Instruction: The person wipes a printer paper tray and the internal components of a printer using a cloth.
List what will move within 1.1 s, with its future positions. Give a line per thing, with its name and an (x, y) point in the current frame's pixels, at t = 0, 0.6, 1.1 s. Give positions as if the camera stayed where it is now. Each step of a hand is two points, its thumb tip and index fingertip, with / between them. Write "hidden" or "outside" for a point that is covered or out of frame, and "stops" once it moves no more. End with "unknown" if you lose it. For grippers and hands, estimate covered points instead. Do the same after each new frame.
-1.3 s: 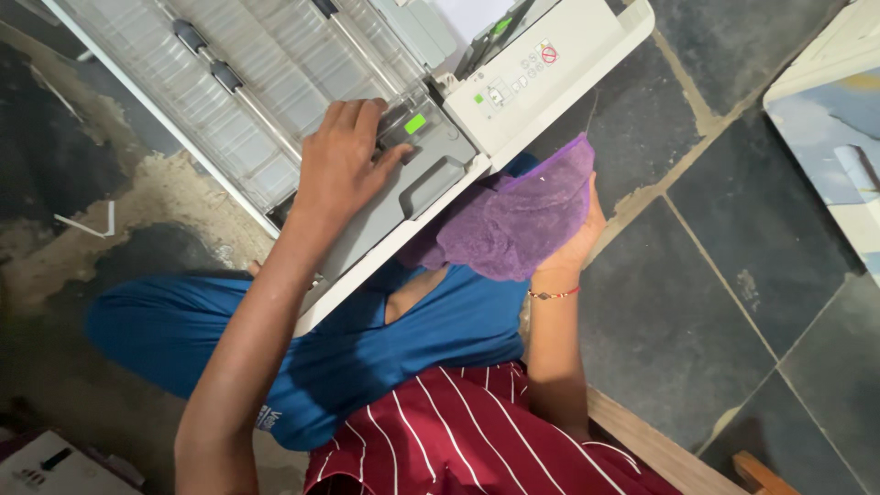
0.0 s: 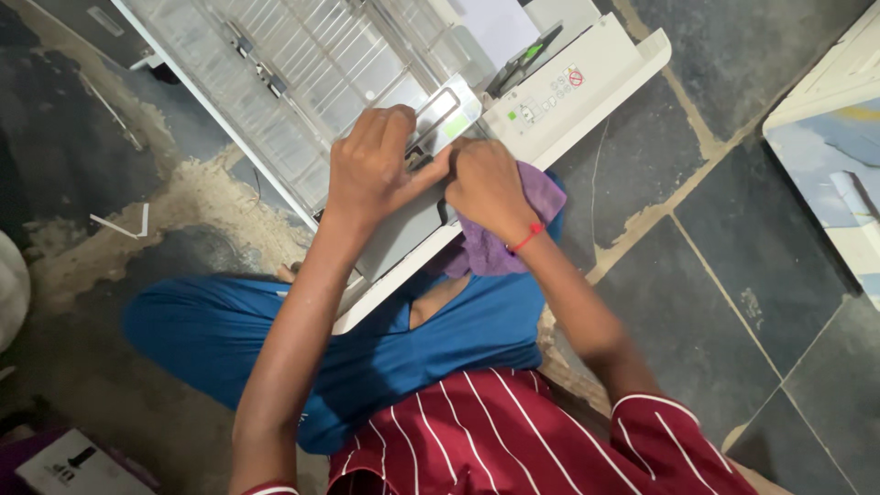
right hand: (458, 179)/(458, 172) (462, 165)/(458, 160) (574, 170)/(555, 170)

